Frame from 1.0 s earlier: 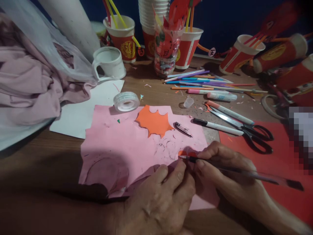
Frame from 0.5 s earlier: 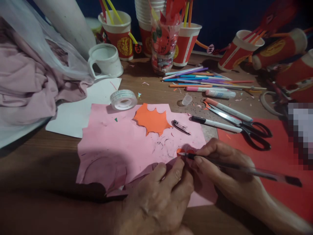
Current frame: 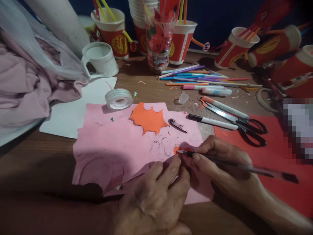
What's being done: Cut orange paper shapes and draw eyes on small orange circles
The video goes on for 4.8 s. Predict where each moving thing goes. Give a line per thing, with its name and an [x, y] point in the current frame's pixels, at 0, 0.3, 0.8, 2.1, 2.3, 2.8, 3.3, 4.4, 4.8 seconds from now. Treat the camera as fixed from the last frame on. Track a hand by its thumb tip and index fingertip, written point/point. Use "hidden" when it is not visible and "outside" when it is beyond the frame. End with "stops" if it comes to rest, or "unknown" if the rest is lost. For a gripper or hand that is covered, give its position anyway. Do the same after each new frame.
black gel pen with clear barrel: [234, 165] [236, 165] [241, 166] [267, 150] [264, 149] [262, 146] [255, 148] [252, 141] [265, 140]
left hand: [195, 225]/[189, 176] [197, 221]/[190, 175] [195, 225]/[190, 176] [188, 226]/[191, 174] [187, 221]/[189, 174] [182, 193]/[188, 177] [180, 184]/[187, 176] [177, 128]/[176, 130] [181, 121]/[179, 123]
right hand: [192, 155]/[197, 161] [195, 155]/[200, 163] [196, 155]/[204, 164] [225, 133]/[228, 129] [225, 133]/[226, 131] [231, 129]/[231, 123] [229, 133]/[230, 129] [242, 136]/[236, 128] [274, 133]/[252, 129]

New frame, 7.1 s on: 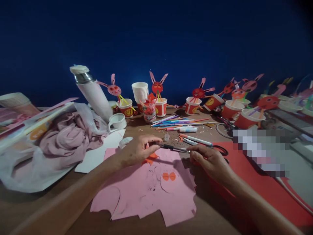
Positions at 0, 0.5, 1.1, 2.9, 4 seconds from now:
black gel pen with clear barrel: [180, 150] [174, 141] stops
clear black pen cap with clip: [166, 146] [161, 140] stops
white marker with black tip: [187, 149] [187, 149] [185, 150] hidden [199, 147]
black marker cap: [175, 149] [175, 149] [176, 148] [157, 190] [158, 144]
left hand: [158, 145]/[161, 142] [164, 205]/[159, 210] [161, 204]/[152, 211] [155, 187]/[153, 200] [164, 197]/[164, 193]
right hand: [191, 150]/[186, 151] [187, 140]/[182, 137] [187, 150]/[185, 150] unknown

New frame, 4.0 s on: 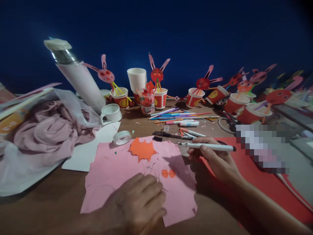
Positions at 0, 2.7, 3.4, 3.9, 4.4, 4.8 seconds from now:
white marker with black tip: [208, 146] [190, 175] [189, 173] [190, 173] [193, 174] [194, 174]
left hand: [165, 200]/[164, 194] [164, 208]/[167, 194] [170, 216]/[168, 195] stops
right hand: [200, 146]/[194, 144] [172, 176]/[174, 175] [172, 173]/[173, 171] [172, 173]/[174, 172] [176, 172]/[176, 171] [177, 171]/[178, 171]

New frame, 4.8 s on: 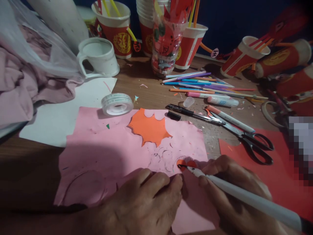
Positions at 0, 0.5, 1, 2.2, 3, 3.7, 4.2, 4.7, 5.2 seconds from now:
white marker with black tip: [246, 196] [245, 196] [254, 196] [250, 199] [249, 197] [250, 196] [247, 201] [246, 200] [245, 198]
left hand: [183, 224]/[179, 194] [183, 227]/[179, 195] [185, 232]/[181, 196] [182, 222]/[178, 196] [183, 229]/[181, 193] [184, 229]/[179, 194] [182, 230]/[179, 195] [182, 229]/[180, 195] [181, 227]/[179, 195]

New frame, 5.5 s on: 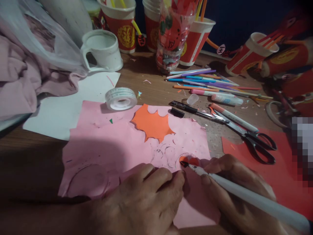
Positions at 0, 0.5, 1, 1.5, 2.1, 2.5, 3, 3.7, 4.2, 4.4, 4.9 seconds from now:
white marker with black tip: [250, 195] [248, 195] [243, 195] [244, 195] [244, 197] [249, 199] [243, 197] [242, 197] [244, 198] [246, 199] [254, 197]
right hand: [204, 174]/[206, 173] [202, 174]/[206, 177] [197, 175]/[202, 173] [200, 175]/[206, 177] [198, 176]/[203, 178] [202, 176]/[206, 179] [199, 177]/[202, 175] [197, 177]/[201, 177] [199, 178]/[203, 180] [200, 178]/[204, 181] [211, 177]/[212, 178]

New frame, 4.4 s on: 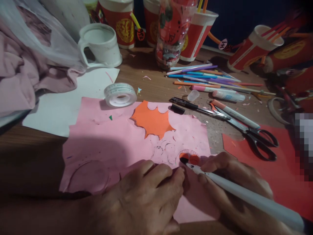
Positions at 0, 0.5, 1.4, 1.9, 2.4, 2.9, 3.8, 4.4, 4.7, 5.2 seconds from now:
white marker with black tip: [247, 195] [255, 193] [253, 193] [254, 190] [251, 194] [252, 192] outside [251, 191] [242, 185] [238, 184]
left hand: [185, 212]/[181, 186] [184, 214]/[181, 188] [184, 219]/[181, 187] [184, 221]/[181, 187] [184, 219]/[181, 190] [185, 215]/[182, 185] [180, 214]/[185, 192] [181, 214]/[183, 194] [184, 216]/[187, 189] [188, 220]/[184, 187]
right hand: [201, 174]/[205, 177] [211, 173]/[213, 174] [207, 170]/[210, 174] [208, 168]/[211, 172] [209, 173]/[210, 173] [206, 170]/[211, 175] [278, 166]/[283, 159] [210, 174]/[211, 177] [206, 170]/[206, 176] [201, 170]/[201, 174]

